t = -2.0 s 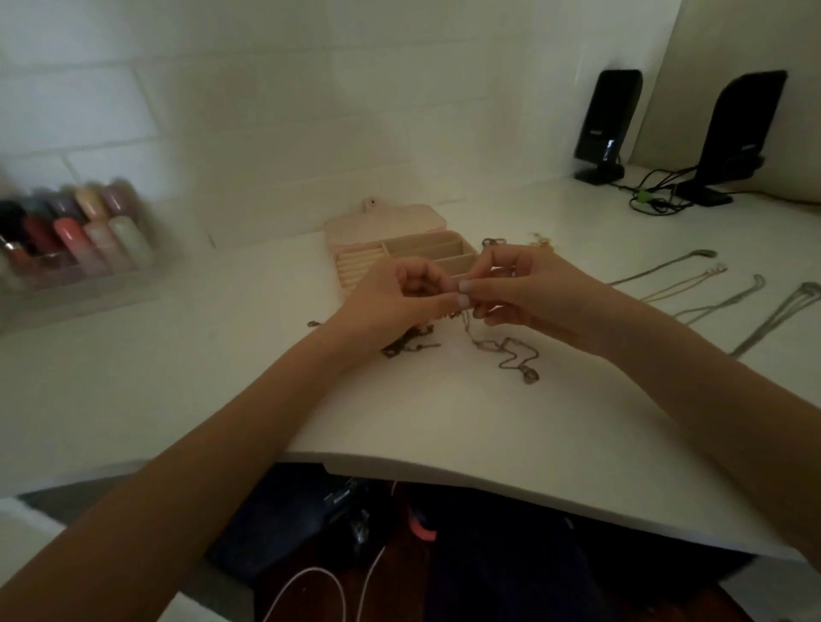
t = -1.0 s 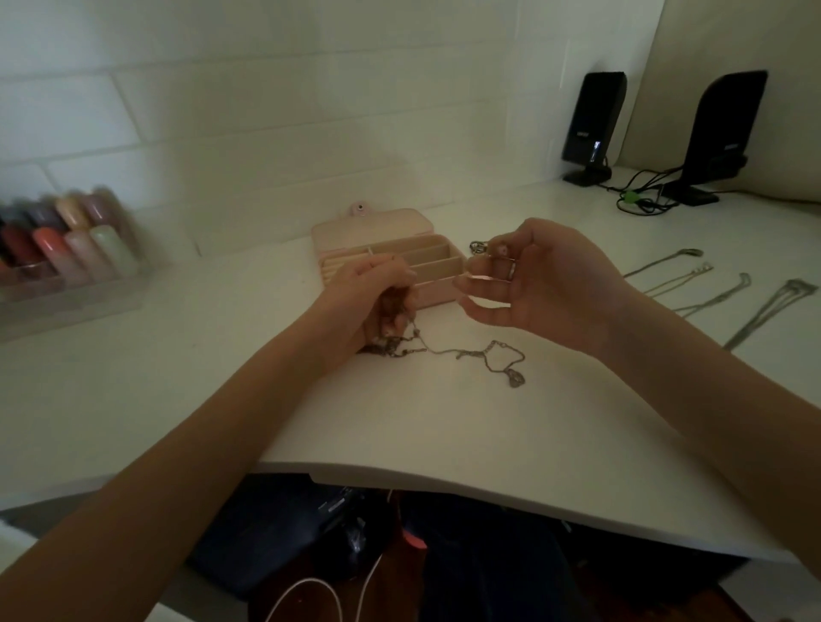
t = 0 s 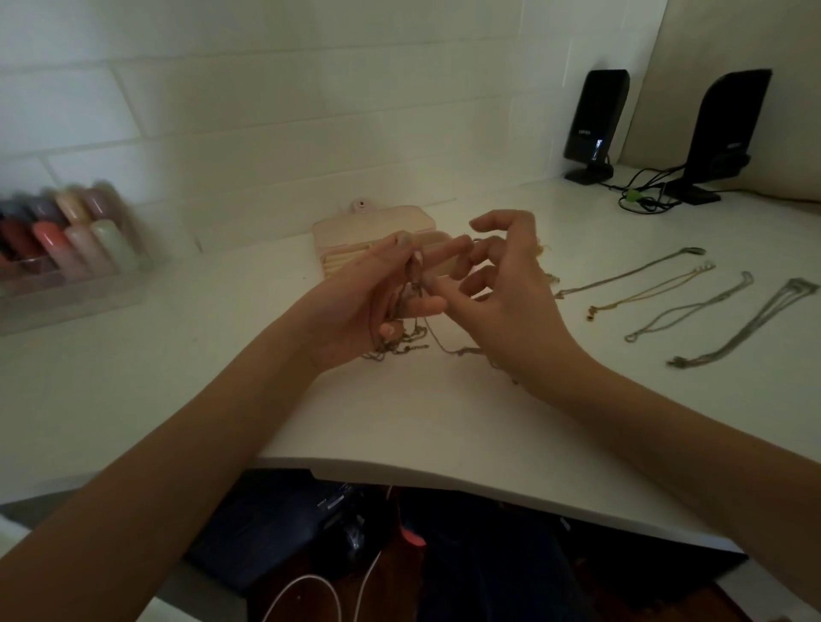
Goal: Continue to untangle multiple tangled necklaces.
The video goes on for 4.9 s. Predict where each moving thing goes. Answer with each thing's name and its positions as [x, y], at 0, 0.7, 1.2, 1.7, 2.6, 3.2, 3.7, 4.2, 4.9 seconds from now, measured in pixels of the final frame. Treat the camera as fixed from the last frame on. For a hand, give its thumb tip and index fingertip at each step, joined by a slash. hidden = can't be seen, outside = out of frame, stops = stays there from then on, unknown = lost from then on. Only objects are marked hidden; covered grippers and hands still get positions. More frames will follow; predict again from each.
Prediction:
left hand: [414, 236]/[440, 252] [424, 252]/[444, 261] [422, 277]/[412, 281] [389, 265]/[381, 266] [388, 264]/[381, 257] [425, 266]/[434, 276] [416, 250]/[412, 269] [422, 252]/[417, 281] [423, 267]/[427, 274]
right hand: [421, 272]/[465, 231] [460, 228]/[457, 265] [479, 210]/[492, 267] [457, 246]/[424, 251] [470, 234]/[464, 249] [469, 233]/[464, 253] [446, 260]/[440, 273] [436, 303]/[441, 307] [431, 292]/[428, 290]

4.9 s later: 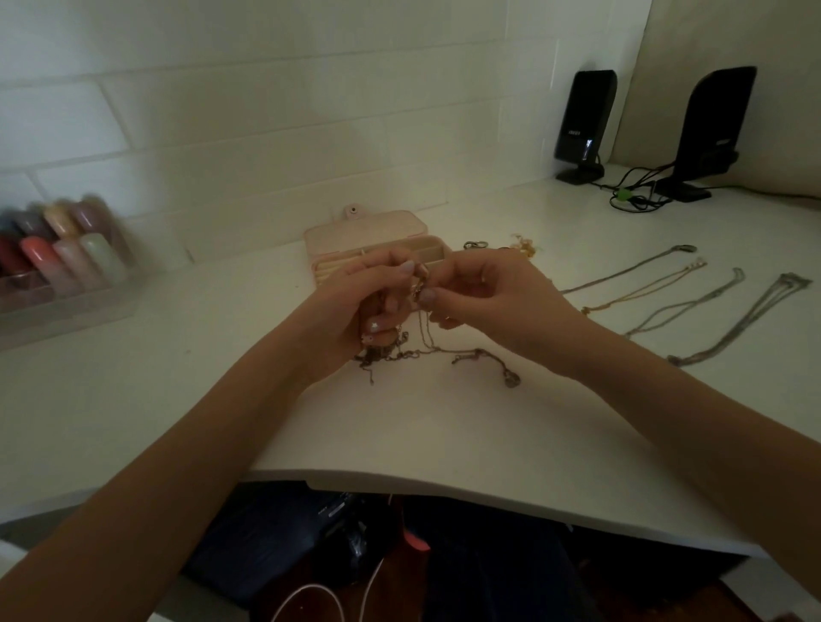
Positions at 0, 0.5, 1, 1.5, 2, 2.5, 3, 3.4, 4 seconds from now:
tangled bunch of necklaces: [418, 331] [408, 332] [408, 334] [400, 341] [407, 337] stops
left hand: [412, 273]/[417, 280] [410, 266]/[414, 270] [404, 266]/[395, 286] [409, 264]/[411, 279] [419, 258]/[420, 267] [425, 268]/[437, 279] [410, 257]/[418, 266] [425, 276]/[414, 282] [387, 258]/[401, 274]
right hand: [421, 297]/[418, 296] [446, 266]/[439, 274] [483, 253]/[482, 254] [424, 322]/[391, 324] [433, 270]/[455, 280] [415, 291]/[422, 284] [444, 256]/[441, 269] [456, 266]/[465, 278] [491, 205]/[493, 239]

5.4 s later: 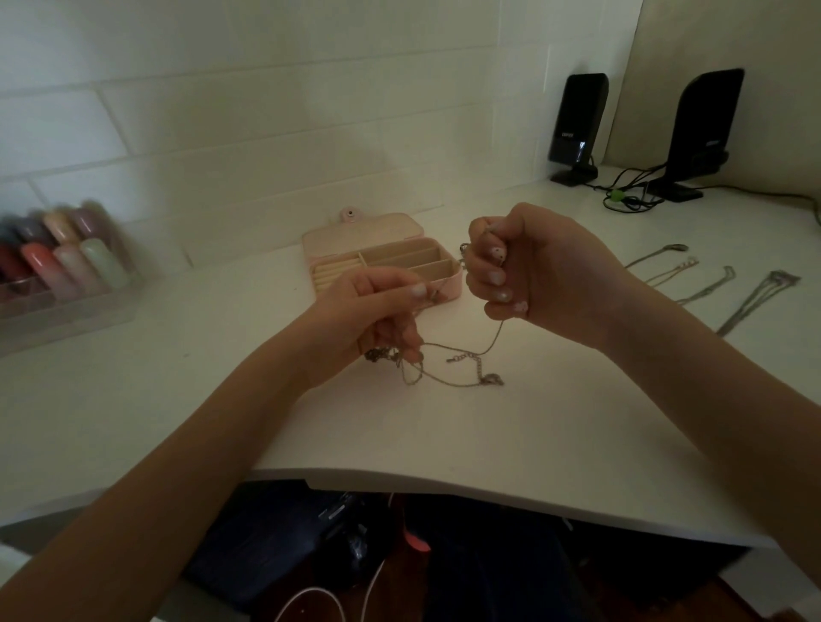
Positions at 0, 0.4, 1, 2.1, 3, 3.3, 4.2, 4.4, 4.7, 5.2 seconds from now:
left hand: [439, 291]/[446, 303] [435, 309]/[430, 311] [413, 282]/[414, 291] [411, 288]/[411, 295] [432, 293]/[437, 289] [432, 292]/[427, 298] [422, 299]/[419, 302] [419, 304]/[417, 306] [421, 306]/[416, 311] [428, 313]/[428, 316]
right hand: [490, 243]/[505, 260] [475, 255]/[488, 274] [449, 284]/[451, 296] [430, 308]/[420, 303] [431, 286]/[431, 284] [434, 283]/[430, 285] [428, 290]/[422, 288] [429, 300]/[425, 300] [430, 297]/[422, 298] [431, 314]/[435, 314]

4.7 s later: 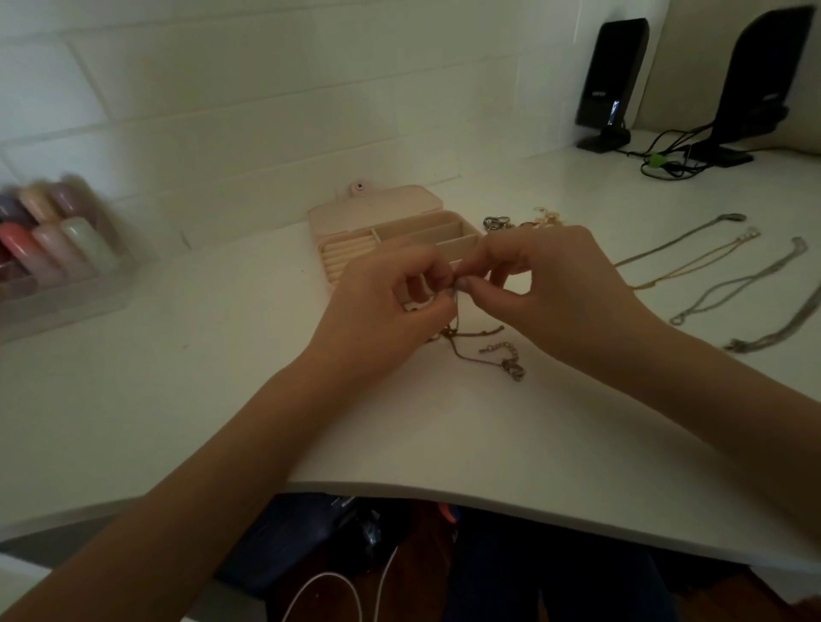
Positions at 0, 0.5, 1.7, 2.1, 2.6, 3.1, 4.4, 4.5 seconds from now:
tangled bunch of necklaces: [452, 331] [456, 334] [459, 335] [463, 332] [433, 322] [437, 319] [421, 325] [420, 326]
left hand: [450, 289]/[444, 295] [460, 298]/[458, 300] [460, 299]/[452, 305] [449, 296]/[439, 304] [414, 256]/[410, 269] [427, 258]/[433, 278] [375, 197]/[394, 151] [383, 203]/[410, 170]
right hand: [460, 279]/[451, 280] [462, 299]/[466, 299] [461, 293]/[465, 297] [492, 252]/[492, 256] [472, 250]/[473, 271] [529, 185]/[540, 199] [529, 211]/[515, 251] [531, 204]/[514, 243]

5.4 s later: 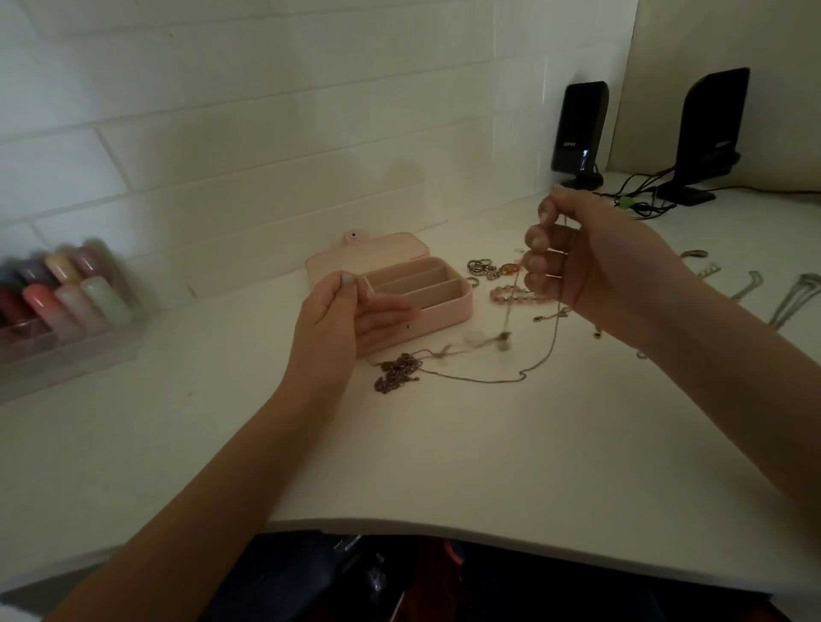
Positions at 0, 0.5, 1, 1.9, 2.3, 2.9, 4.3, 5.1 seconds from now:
tangled bunch of necklaces: [408, 368] [468, 370] [425, 376] [419, 374] [409, 371] [405, 369] [394, 375] [397, 353]
left hand: [347, 278]/[368, 301] [495, 322]/[512, 320] [423, 280]/[440, 297] [412, 272]/[431, 284] [361, 263]/[383, 275] [324, 261]/[342, 270] [349, 316]/[337, 349] [360, 316]/[373, 329]
right hand: [543, 192]/[549, 221] [528, 174]/[526, 208] [557, 194]/[571, 223] [453, 337]/[449, 338] [485, 273]/[479, 289] [521, 361]/[525, 343] [446, 334]/[447, 337] [509, 218]/[513, 237]

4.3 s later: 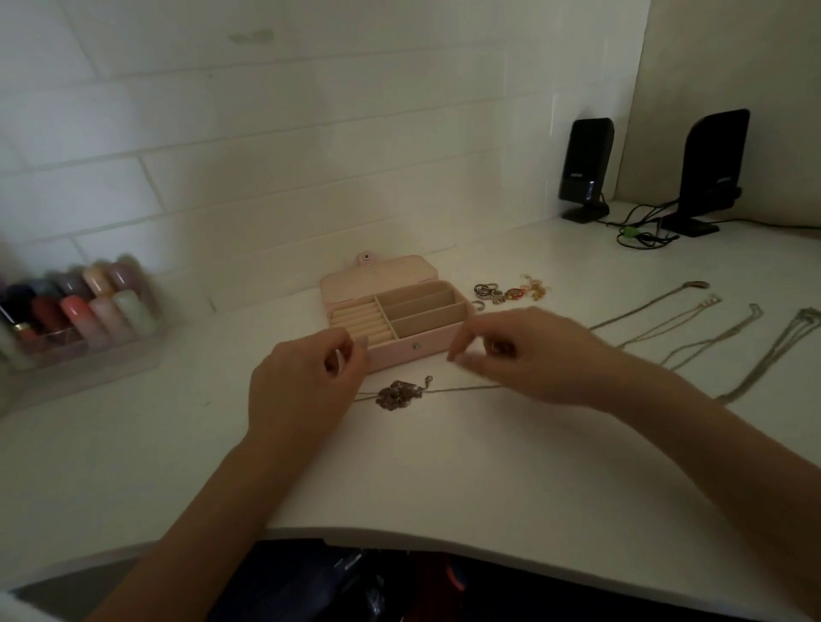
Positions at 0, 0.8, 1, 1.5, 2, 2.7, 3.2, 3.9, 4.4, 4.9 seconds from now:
tangled bunch of necklaces: [400, 392] [404, 372] [408, 369] [414, 395] [422, 420] [454, 390] [416, 392] [417, 391] [388, 396] [379, 388]
left hand: [361, 336]/[347, 366] [370, 336]/[382, 348] [352, 333]/[355, 345] [364, 402]/[357, 410] [369, 410]/[384, 395] [441, 377]/[452, 374] [399, 380]/[430, 362] [425, 369]/[427, 378] [392, 332]/[418, 345] [363, 314]/[381, 315]
right hand: [451, 356]/[452, 359] [512, 249]/[516, 266] [502, 268]/[513, 281] [477, 330]/[498, 340] [477, 362]/[497, 368] [480, 332]/[495, 335] [435, 385]/[428, 389] [472, 317]/[477, 328] [420, 364]/[416, 358] [447, 352]/[448, 361]

